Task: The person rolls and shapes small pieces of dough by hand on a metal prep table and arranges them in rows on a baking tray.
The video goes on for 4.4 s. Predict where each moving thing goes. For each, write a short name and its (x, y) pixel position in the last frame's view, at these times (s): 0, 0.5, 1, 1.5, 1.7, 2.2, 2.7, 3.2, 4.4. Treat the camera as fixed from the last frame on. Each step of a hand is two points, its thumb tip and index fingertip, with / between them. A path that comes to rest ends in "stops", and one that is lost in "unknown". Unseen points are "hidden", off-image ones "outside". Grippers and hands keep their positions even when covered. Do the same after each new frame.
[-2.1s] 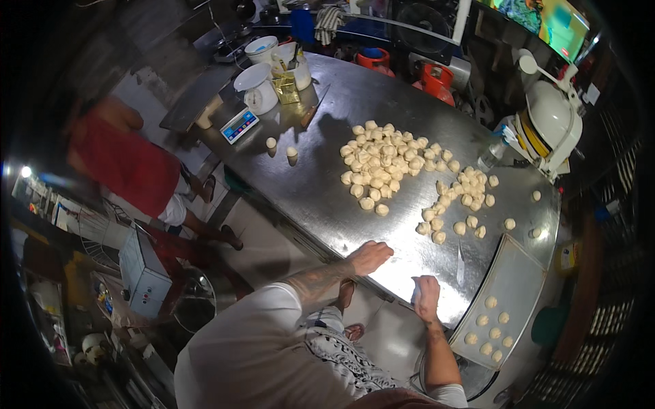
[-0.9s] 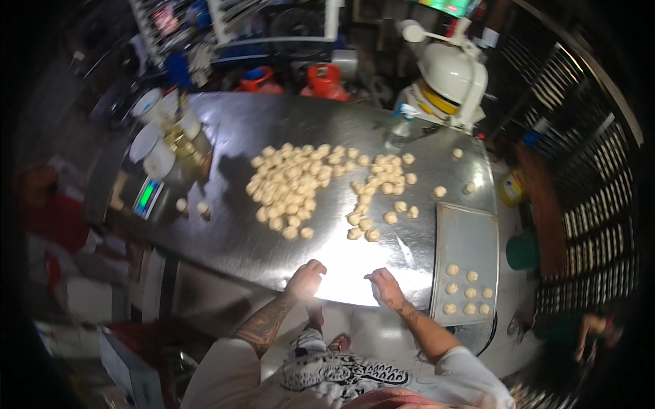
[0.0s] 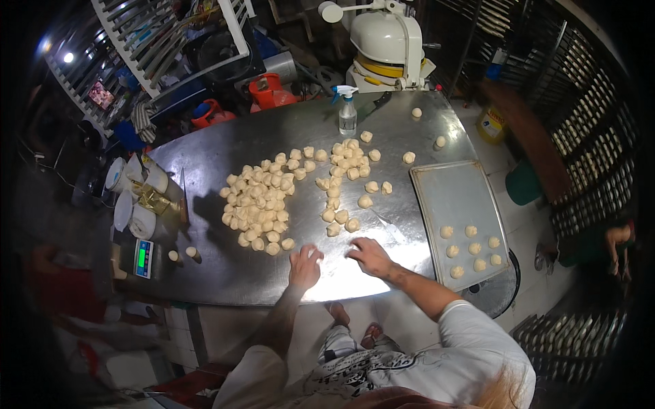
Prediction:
small knife: (390, 226) (390, 226) (390, 226) (390, 226) (390, 226) (390, 226) (390, 226) (390, 226) (381, 275)
left hand: (316, 261)/(321, 256) (318, 261)/(321, 258) (312, 275)/(314, 272) (299, 275)/(300, 271) (306, 258)/(306, 255) (305, 276)/(305, 275) (311, 272)/(313, 270) (325, 252)/(326, 247) (365, 264)/(358, 255)
right hand: (357, 256)/(348, 254) (345, 260)/(340, 256) (357, 266)/(353, 261) (354, 265)/(350, 261) (334, 260)/(332, 255) (347, 269)/(345, 264) (358, 260)/(352, 256) (350, 243)/(349, 235) (388, 277)/(378, 268)

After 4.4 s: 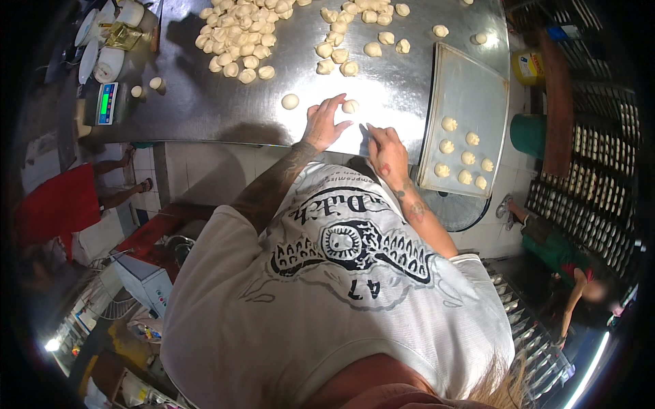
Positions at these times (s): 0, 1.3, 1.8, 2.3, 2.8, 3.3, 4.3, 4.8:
small knife: (365, 136) (309, 124) (303, 110) (381, 103) (394, 94) stops
dough ball: (291, 101) (294, 101) (300, 105) (297, 108) (422, 108) (449, 100) (455, 103) (455, 103)
dough ball: (350, 106) (350, 106) (350, 106) (350, 106) (475, 153) (492, 145) stops
left hand: (351, 117)/(347, 104) (302, 114)/(292, 97) (305, 120)/(298, 100) (301, 115)/(294, 102) (412, 111)/(408, 90) (440, 107)/(439, 89) (263, 43)/(249, 35) (267, 48)/(258, 42)
right hand: (372, 141)/(364, 126) (322, 131)/(314, 113) (309, 115)/(301, 100) (378, 112)/(382, 96) (460, 146)/(472, 139) (458, 140)/(466, 133) (281, 45)/(279, 33) (365, 137)/(370, 130)

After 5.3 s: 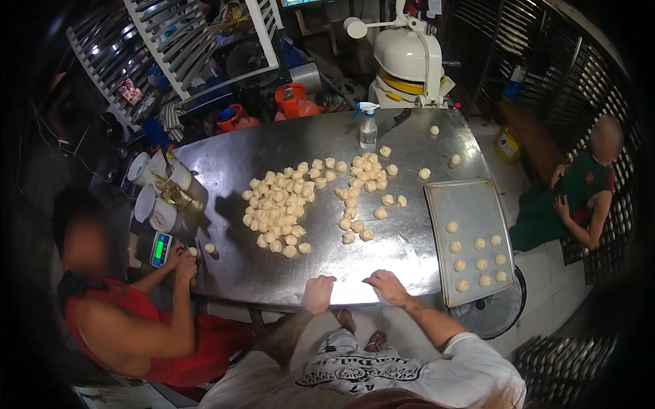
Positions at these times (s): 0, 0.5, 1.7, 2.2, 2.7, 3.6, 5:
left hand: (334, 284)/(335, 279) (327, 264)/(329, 256) (335, 253)/(337, 249) (336, 264)/(340, 259) (327, 287)/(331, 282) (331, 271)/(334, 267) (332, 267)/(328, 260)
right hand: (373, 285)/(364, 280) (369, 271)/(359, 267) (366, 261)/(358, 256) (359, 270)/(351, 265) (369, 277)/(362, 272) (370, 271)/(364, 267) (387, 248)/(395, 240)

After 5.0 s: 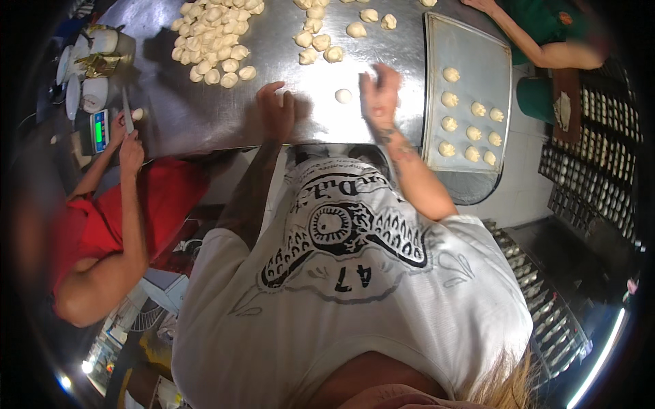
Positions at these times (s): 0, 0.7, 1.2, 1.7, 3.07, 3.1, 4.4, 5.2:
small knife: hidden (355, 106) (358, 109) (377, 138) (362, 111) (366, 109) hidden hidden
dough ball: (343, 96) (345, 99) (349, 102) (499, 98) stops
left hand: (287, 94)/(281, 85) (346, 111)/(341, 93) (349, 112)/(344, 96) (350, 121)/(340, 96) (300, 120)/(282, 95) (301, 121)/(282, 93) (372, 73)/(400, 82) (229, 58)/(221, 51)
right hand: (361, 76)/(373, 68) (360, 118)/(358, 103) (363, 115)/(355, 100) (386, 145)/(378, 130) (373, 122)/(366, 107) (384, 119)/(381, 103) (377, 114)/(374, 84) (337, 17)/(347, 10)

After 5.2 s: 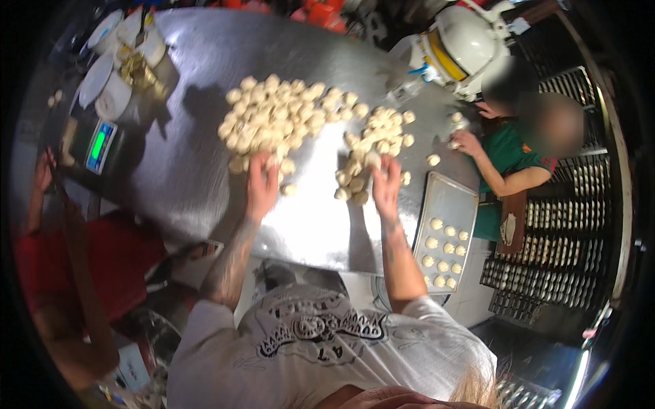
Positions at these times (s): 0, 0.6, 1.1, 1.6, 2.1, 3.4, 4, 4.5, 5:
left hand: (276, 166)/(268, 155) (303, 234)/(304, 229) (299, 218)/(300, 214) (304, 209)/(311, 200) (301, 226)/(305, 221) (296, 223)/(301, 220) (307, 217)/(311, 215) (294, 225)/(295, 223) (316, 209)/(323, 204)
right hand: (373, 166)/(380, 160) (337, 249)/(333, 241) (343, 237)/(337, 230) (334, 219)/(330, 211) (332, 239)/(330, 234) (343, 238)/(340, 234) (331, 230)/(329, 221) (342, 238)/(340, 230) (348, 213)/(352, 204)

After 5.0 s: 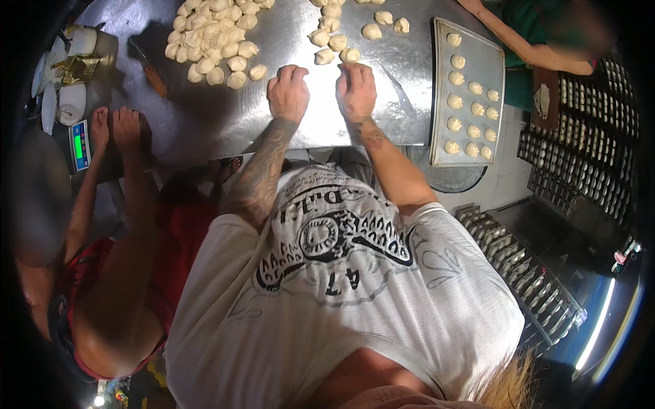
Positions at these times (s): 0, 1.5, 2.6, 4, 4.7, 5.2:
small knife: (399, 90) (371, 118) (381, 153) (299, 110) (303, 116) (391, 103)
left hand: (304, 85)/(310, 78) (353, 109)/(344, 97) (283, 137)/(272, 123) (296, 113)/(287, 98) (301, 117)/(289, 103) (302, 123)/(286, 102)
right hand: (342, 79)/(343, 68) (377, 125)/(370, 111) (371, 161)/(375, 154) (311, 121)/(302, 103) (315, 126)/(304, 109) (387, 112)/(389, 94)

